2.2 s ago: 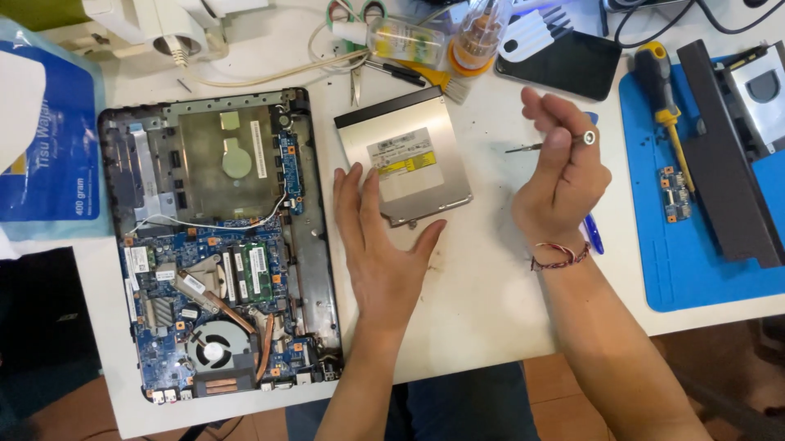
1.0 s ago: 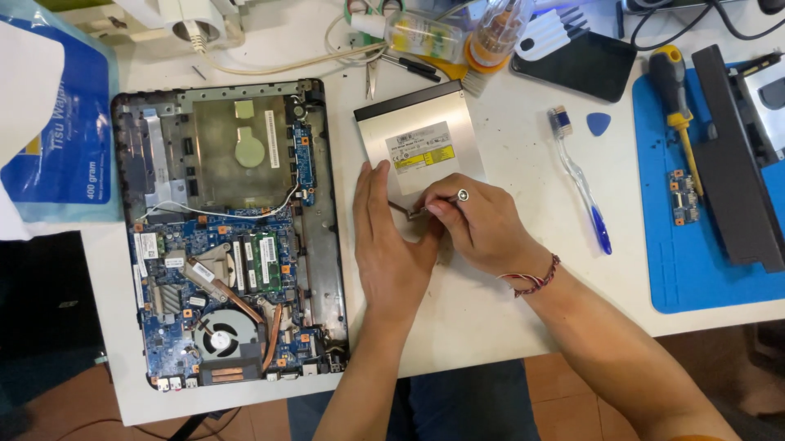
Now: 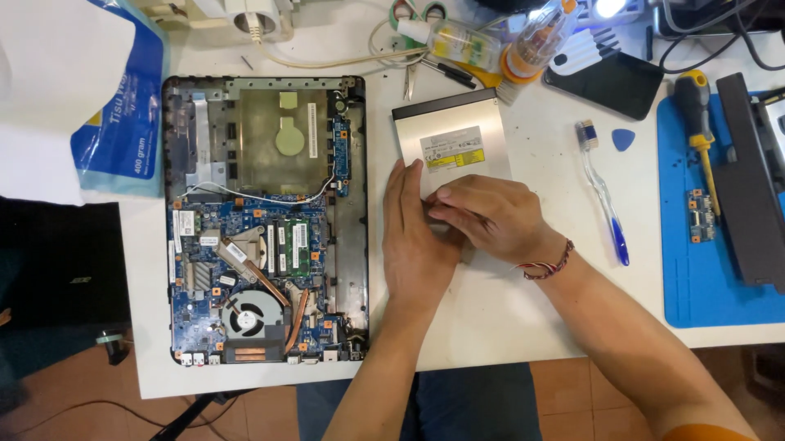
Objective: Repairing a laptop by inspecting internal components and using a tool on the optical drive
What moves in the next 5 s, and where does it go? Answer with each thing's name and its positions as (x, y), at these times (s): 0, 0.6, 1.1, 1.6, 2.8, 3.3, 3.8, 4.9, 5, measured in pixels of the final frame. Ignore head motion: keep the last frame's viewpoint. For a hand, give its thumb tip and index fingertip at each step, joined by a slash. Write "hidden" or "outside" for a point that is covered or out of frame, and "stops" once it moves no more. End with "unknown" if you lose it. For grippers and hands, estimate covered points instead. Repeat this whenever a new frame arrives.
thin metal precision screwdriver: (434, 203) (433, 208) (431, 207) (431, 203) (439, 204) (484, 186) (503, 183) (482, 174) (500, 168)
left hand: (453, 203)/(415, 166) (454, 206)/(416, 166) (466, 203)/(422, 168) (459, 201)/(423, 171) (460, 200)/(429, 175) (466, 197)/(442, 184) (456, 195)/(451, 197) (454, 199)/(442, 213) (461, 197)/(440, 206)
right hand: (435, 207)/(437, 193) (444, 211)/(439, 197) (446, 200)/(437, 193) (446, 205)/(434, 204) (454, 200)/(450, 190) (509, 182)/(520, 160) (519, 186)/(520, 172) (451, 210)/(462, 213) (466, 183)/(474, 183)

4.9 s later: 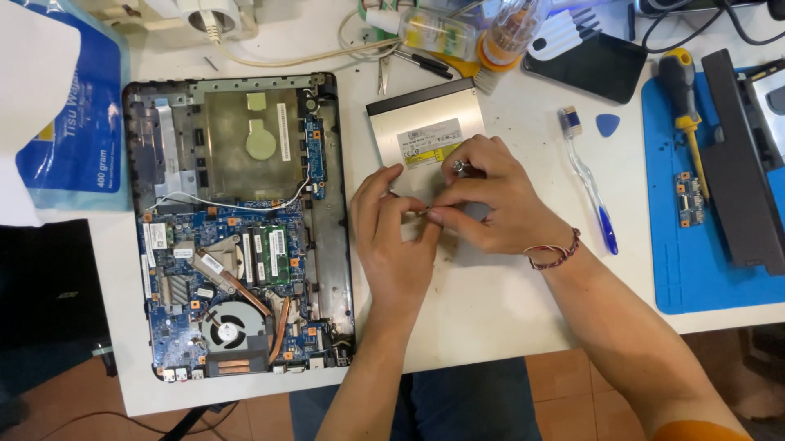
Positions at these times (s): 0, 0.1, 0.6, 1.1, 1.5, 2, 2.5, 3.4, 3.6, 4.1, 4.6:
thin metal precision screwdriver: (459, 169) (477, 161) (573, 94) (492, 135) (425, 160) (434, 169) (423, 170) (414, 171) (412, 173) (413, 173) (407, 177)
left hand: (432, 197)/(419, 212) (439, 194)/(416, 205) (384, 202)/(380, 176) (401, 201)/(382, 186) (378, 207)/(374, 184) (395, 202)/(381, 185) (425, 203)/(381, 183) (422, 200)/(376, 181) (421, 200)/(375, 177) (425, 203)/(359, 177) (422, 202)/(361, 175)
right hand: (428, 208)/(440, 211) (442, 180)/(451, 179) (527, 114)/(529, 94) (489, 105)/(453, 101) (428, 143)/(418, 161) (441, 156)/(433, 163) (431, 156)/(422, 165) (402, 163)/(406, 169) (401, 165)/(403, 171) (401, 165)/(406, 173) (387, 169)/(397, 174)

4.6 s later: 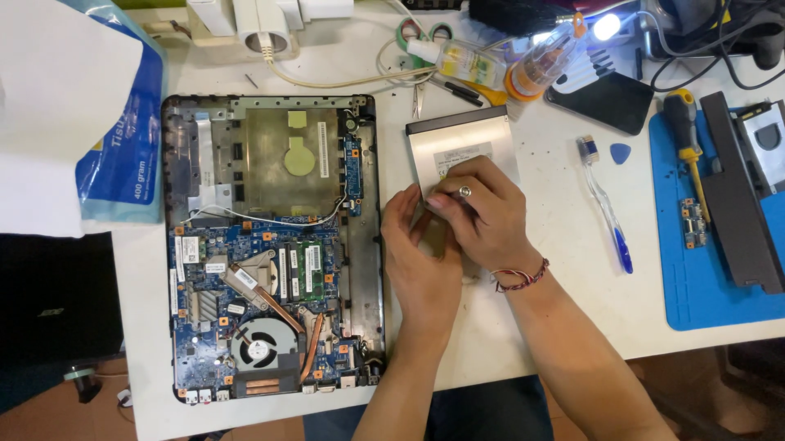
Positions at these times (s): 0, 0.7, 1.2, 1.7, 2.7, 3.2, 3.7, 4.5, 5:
thin metal precision screwdriver: (450, 196) (446, 197) (445, 196) (441, 196) (443, 198) (462, 193) (458, 200) (470, 191) (518, 180)
left hand: (456, 220)/(399, 193) (453, 218)/(404, 191) (453, 214)/(404, 189) (454, 210)/(405, 187) (453, 212)/(412, 191) (433, 212)/(417, 189) (440, 210)/(420, 190) (428, 209)/(419, 190) (433, 209)/(432, 203)
right hand: (433, 188)/(439, 193) (437, 187)/(444, 161) (435, 191)/(432, 178) (437, 190)/(437, 186) (441, 190)/(440, 180) (460, 183)/(460, 167) (443, 190)/(445, 178) (465, 184)/(482, 153) (507, 181)/(498, 174)

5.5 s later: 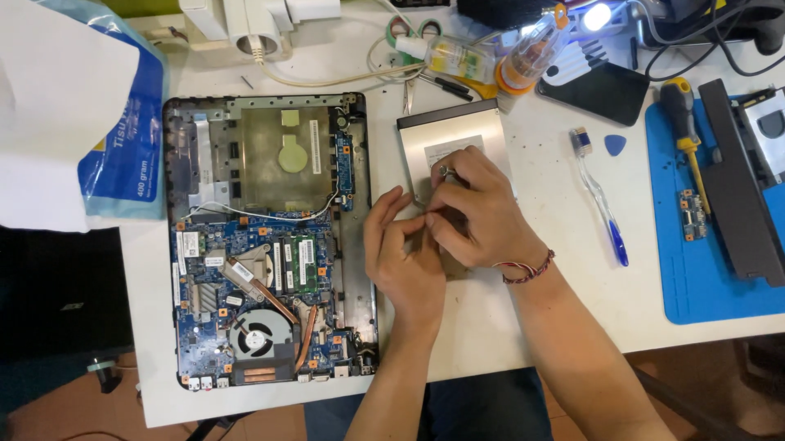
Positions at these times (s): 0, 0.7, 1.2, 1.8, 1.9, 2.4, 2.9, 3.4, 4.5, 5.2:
silver optical drive: (451, 149) (452, 149) (460, 159) (460, 159) (460, 159) (460, 159) (459, 158) (454, 156) (418, 173) (411, 197)
thin metal precision screwdriver: (446, 174) (446, 176) (595, 103) (596, 111) (586, 115) (558, 137) (581, 172) stops
left hand: (428, 206)/(426, 217) (433, 205)/(427, 229) (442, 198)/(427, 222) (424, 204)/(422, 204) (424, 199)/(421, 208) (424, 201)/(422, 205) (411, 210)/(418, 203) (409, 216)/(416, 204) (356, 206)/(380, 161) (327, 221)/(389, 161)
right hand: (423, 214)/(435, 214) (432, 215)/(440, 217) (547, 127)/(552, 130) (588, 119)/(581, 102) (577, 133)/(572, 109) (568, 133)/(548, 132) (463, 148)/(487, 119) (411, 199)/(449, 126) (406, 240)/(434, 122) (412, 265)/(420, 151)

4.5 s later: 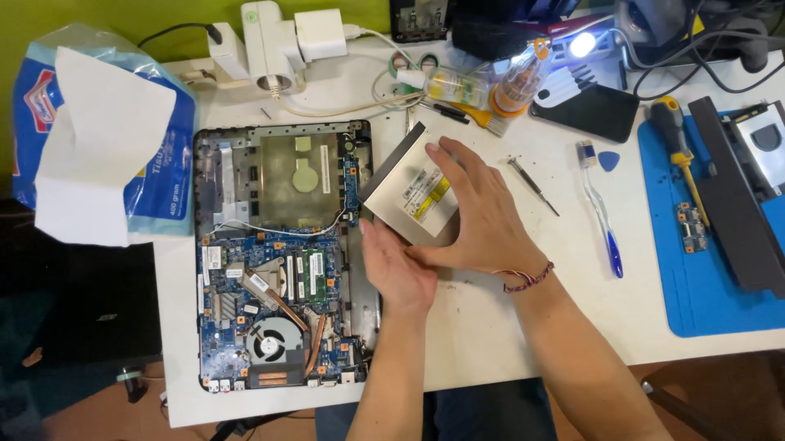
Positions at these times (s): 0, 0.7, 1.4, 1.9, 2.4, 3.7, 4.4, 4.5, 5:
silver optical drive: (420, 191) (413, 213) (422, 210) (450, 182) (432, 200) (447, 170) (448, 179) stops
thin metal precision screwdriver: (532, 185) (532, 185) (532, 185) (532, 185) (532, 185) (532, 185) (532, 185) (532, 185) (521, 168)
left hand: (362, 222)/(385, 181) (336, 236)/(394, 180) (344, 219)/(391, 166) (416, 222)/(393, 164) (418, 218)/(396, 174) (490, 227)/(400, 196) (438, 205)/(424, 192) (442, 212)/(427, 193) (448, 214)/(429, 195)
right hand: (409, 254)/(430, 145) (412, 276)/(417, 172) (434, 274)/(423, 180) (495, 209)/(449, 154) (447, 258)/(428, 183) (471, 193)/(489, 184) (489, 222)/(491, 176) (536, 168)/(531, 156) (525, 168)/(531, 167)

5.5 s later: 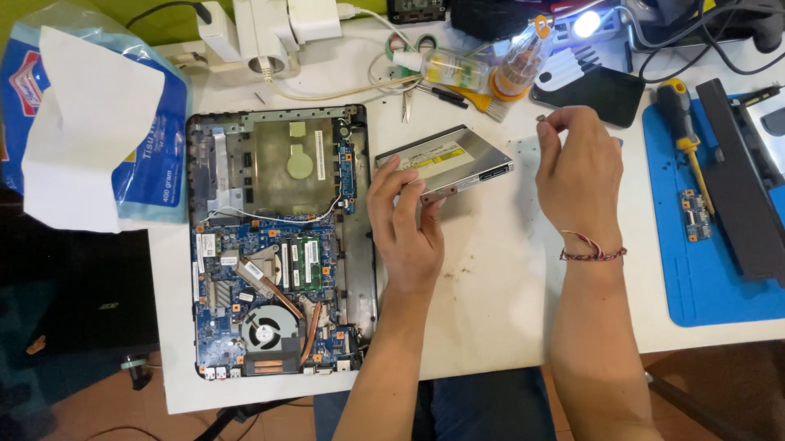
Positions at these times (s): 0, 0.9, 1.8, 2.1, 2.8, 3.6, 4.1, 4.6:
thin metal precision screwdriver: (545, 123) (555, 180) (492, 217) (488, 220) (494, 209) (485, 202) (485, 204) (496, 209)
right hand: (552, 124)/(551, 126) (545, 182)/(559, 171) (478, 209)/(496, 212) (475, 213)/(485, 214) (494, 215)/(523, 233) (496, 220)/(512, 223) (493, 214)/(515, 221) (486, 223)/(499, 230)

